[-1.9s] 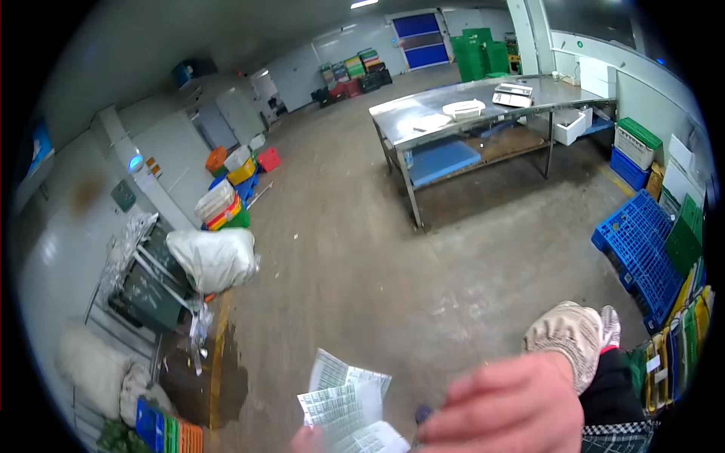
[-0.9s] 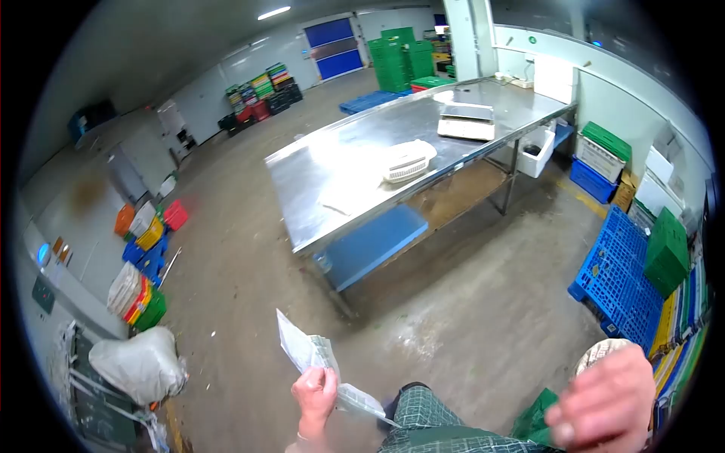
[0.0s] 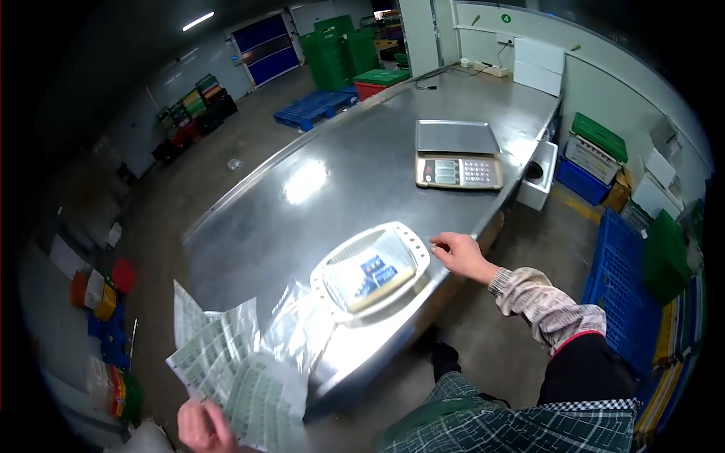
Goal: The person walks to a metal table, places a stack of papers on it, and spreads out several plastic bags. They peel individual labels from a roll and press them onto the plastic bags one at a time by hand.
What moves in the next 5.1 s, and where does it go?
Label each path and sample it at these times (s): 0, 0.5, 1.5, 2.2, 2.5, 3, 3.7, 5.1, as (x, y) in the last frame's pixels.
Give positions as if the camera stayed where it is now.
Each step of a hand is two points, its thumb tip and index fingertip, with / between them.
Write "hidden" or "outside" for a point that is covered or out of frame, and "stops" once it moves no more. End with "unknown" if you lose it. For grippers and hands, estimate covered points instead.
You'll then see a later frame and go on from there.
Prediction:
stack of green-printed paper sheets: (236, 368) (291, 90) (396, 183) stops
digital weighing scale: (458, 154) (457, 150) (472, 140) stops
white plastic basket: (369, 272) (369, 272) (387, 278) (406, 225) stops
tied bundle of clear plastic bags: (300, 331) (300, 331) (300, 331) (300, 331) (300, 331) (301, 333) (323, 337) (266, 325)
left hand: (209, 403)/(208, 402) (305, 119)/(306, 114) (377, 200)/(373, 202) (301, 293)/(275, 285) (288, 310)/(258, 306) (276, 339)/(257, 341) (304, 312)/(298, 313) (260, 342)/(242, 324)
right hand: (433, 249)/(433, 241) (420, 182)/(415, 178) (399, 244)/(398, 249) (417, 182)/(418, 175) (351, 284)/(351, 279) (318, 306)/(318, 295) (318, 288)/(322, 288) (321, 237)/(324, 245)

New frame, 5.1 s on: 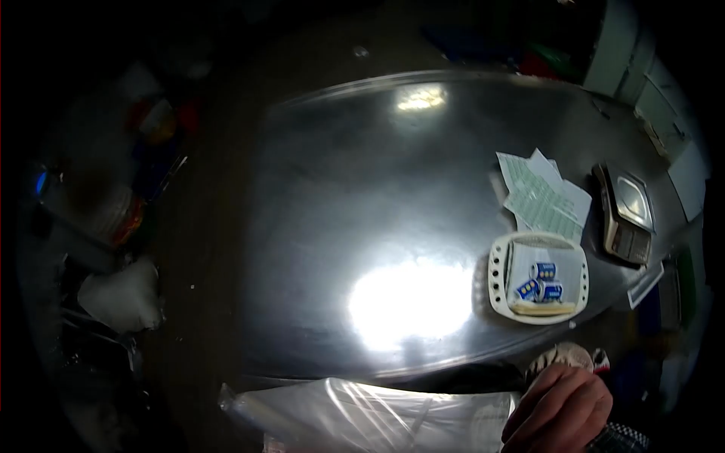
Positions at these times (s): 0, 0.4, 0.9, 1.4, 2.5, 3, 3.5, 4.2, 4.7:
tied bundle of clear plastic bags: (379, 419) (396, 397) (454, 360) (475, 370) (468, 372) (456, 352) (430, 324) (413, 329) (410, 332)
left hand: outside (410, 430)/(397, 435) (428, 312)/(425, 299) (474, 323)/(475, 309) (450, 324)/(451, 313) (468, 290)/(451, 298) (455, 284)/(459, 279) (425, 317)/(416, 313) (387, 322)/(380, 322)
right hand: (560, 430)/(548, 427) outside (456, 273)/(452, 279) (490, 315)/(490, 322) (518, 377)/(510, 367) (484, 329)/(476, 313) (473, 286)/(476, 279) (427, 323)/(434, 313) (422, 304)/(437, 306)

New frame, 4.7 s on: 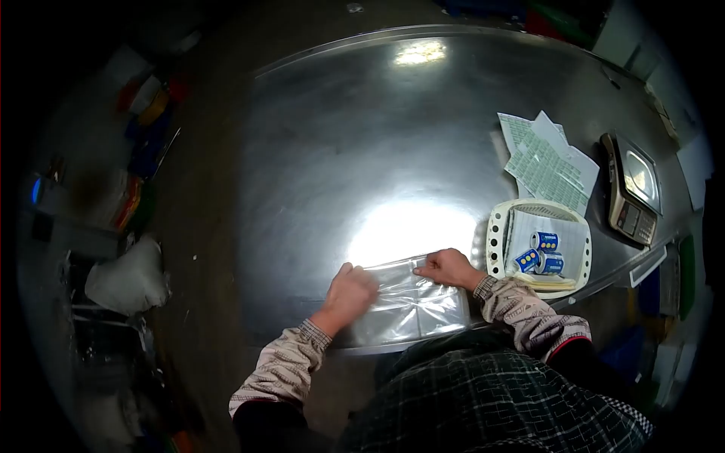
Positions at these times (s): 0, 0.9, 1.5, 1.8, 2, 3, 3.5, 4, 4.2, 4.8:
tied bundle of clear plastic bags: (404, 301) (378, 311) (347, 306) (370, 292) (390, 276) (405, 270) (413, 271) (405, 266) (403, 267) (359, 266)
crumpled clear plastic wrapper: hidden hidden (270, 371) (254, 385) (224, 404) (289, 280) (282, 252) (344, 139) (370, 134) (370, 134)
left hand: (380, 292)/(372, 292) (368, 331)/(362, 332) (326, 364)/(320, 372) (299, 343)/(298, 361) (269, 378)/(269, 391) (303, 297)/(296, 296) (296, 266)/(287, 265) (352, 181)/(329, 167) (375, 203)/(369, 192) (387, 212)/(395, 205)
right hand: (416, 273)/(432, 274) (363, 298)/(368, 280) (367, 268)/(377, 260) (406, 242)/(401, 248) (429, 236)/(422, 241) (429, 283)/(450, 269) (444, 268)/(452, 267) (441, 229)/(452, 229) (437, 222)/(446, 227) (362, 266)/(366, 257)

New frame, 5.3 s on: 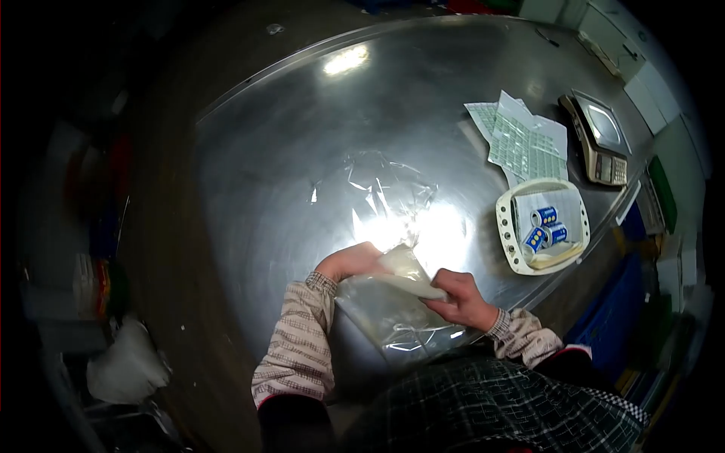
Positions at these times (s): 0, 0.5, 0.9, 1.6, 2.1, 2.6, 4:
tied bundle of clear plastic bags: (399, 306) (399, 306) (382, 303) (443, 291) (399, 142) (394, 152) (394, 152)
flat stack of clear plastic bags: hidden hidden (409, 311) (426, 329) (550, 238) (440, 310) (418, 350)
left hand: (387, 275)/(385, 273) (380, 276)/(383, 271) (362, 296)/(367, 289) (416, 269)/(419, 261) (350, 154)/(353, 157) (326, 315)/(390, 264) (363, 360)/(357, 351)
right hand: (422, 301)/(426, 290) (407, 281)/(432, 268) (433, 291)/(465, 287) (486, 348)/(547, 312) (627, 277)/(638, 275) (438, 278)/(473, 255) (421, 317)/(423, 313)

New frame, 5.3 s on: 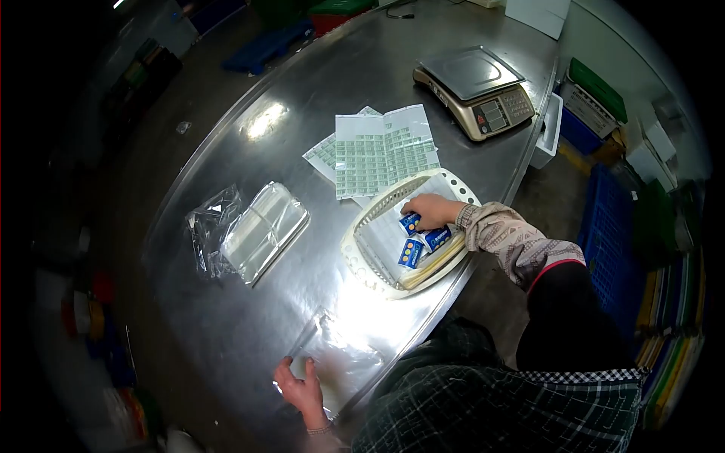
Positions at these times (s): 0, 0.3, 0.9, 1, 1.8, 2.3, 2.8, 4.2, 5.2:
roll of blue labels: (410, 222) (413, 220) (413, 220) (413, 220) (374, 279) (362, 312) (355, 329) (347, 427) (354, 427)
left hand: (309, 362)/(289, 361) (339, 350)/(322, 345) (360, 344)/(345, 339) (360, 344)/(346, 340) (345, 311)/(339, 295) (386, 327)/(341, 305) (368, 343)/(321, 325) (337, 418)/(343, 405) (341, 417)/(347, 406)
right hand: (416, 226)/(403, 211) (441, 242)/(426, 220) (438, 245)/(429, 223) (436, 243)/(430, 223) (379, 286)/(366, 269) (365, 306)/(351, 299) (361, 346)/(340, 321) (358, 434)/(346, 430) (361, 436)/(338, 429)

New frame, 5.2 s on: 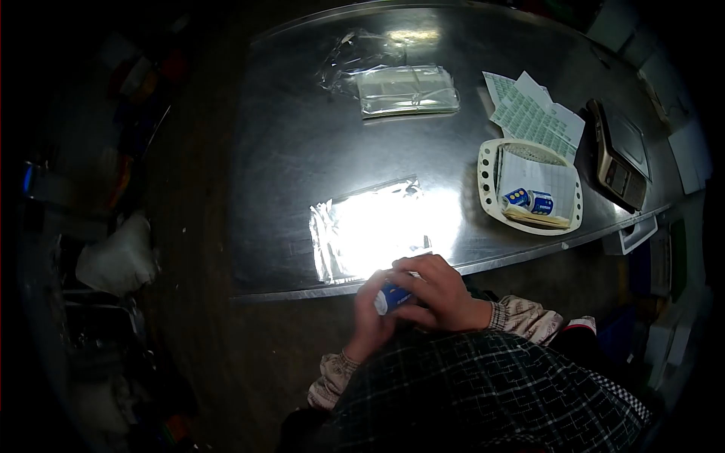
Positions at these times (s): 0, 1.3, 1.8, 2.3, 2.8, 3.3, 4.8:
roll of blue labels: (393, 297) (391, 306) (384, 300) (384, 301) (385, 304) (385, 314) (281, 311)
left hand: (380, 279)/(395, 272) (364, 285)/(398, 285) (352, 283)/(387, 277) (353, 288)/(383, 278) (372, 293)/(388, 283) (358, 302)/(391, 295) (273, 309)/(292, 300)
right hand: (400, 309)/(393, 281) (407, 317)/(407, 294) (402, 310)/(399, 279) (402, 311)/(406, 296) (406, 297)/(406, 290) (410, 321)/(404, 306) (385, 317)/(375, 313)

